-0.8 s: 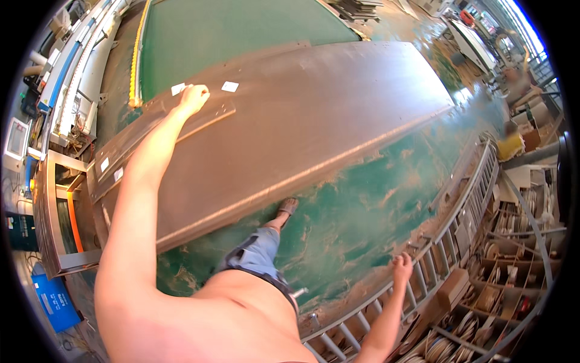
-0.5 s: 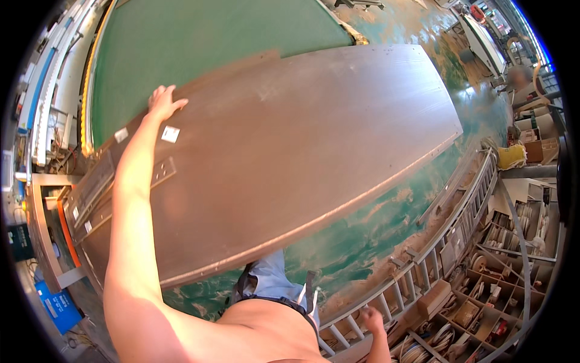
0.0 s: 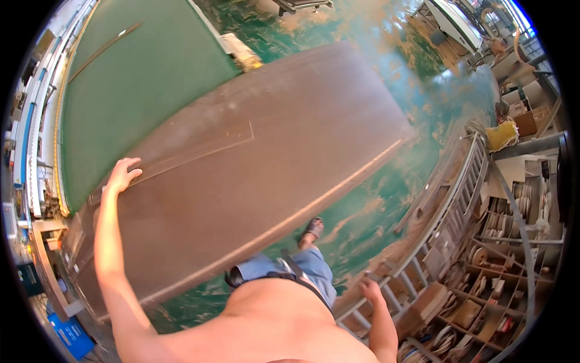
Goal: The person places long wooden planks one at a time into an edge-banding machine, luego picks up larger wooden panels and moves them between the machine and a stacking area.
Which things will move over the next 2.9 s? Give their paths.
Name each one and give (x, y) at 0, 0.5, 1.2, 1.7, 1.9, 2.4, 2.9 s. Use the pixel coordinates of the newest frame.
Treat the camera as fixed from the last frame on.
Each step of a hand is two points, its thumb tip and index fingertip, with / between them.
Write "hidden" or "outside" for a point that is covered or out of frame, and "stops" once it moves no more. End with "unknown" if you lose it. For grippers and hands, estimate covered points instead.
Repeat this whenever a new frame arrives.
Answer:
long narrow brown plank with white label: (150, 169) (202, 183) (221, 159) (221, 159) (221, 159) hidden hidden
narrow dark brown wooden strip: hidden hidden hidden (245, 137) (245, 137) (245, 137) (252, 127)
left hand: (141, 173)/(137, 160) (208, 197)/(188, 195) (220, 234)/(211, 246) (315, 167)/(307, 182) (273, 115)/(258, 133) (275, 103)/(254, 116) (289, 112)/(269, 124)
right hand: (361, 285)/(363, 281) (394, 130)/(394, 127) (336, 59)/(332, 50) (326, 96)/(325, 93) (338, 92)/(334, 100) (287, 144)/(282, 141) (285, 131)/(286, 133)

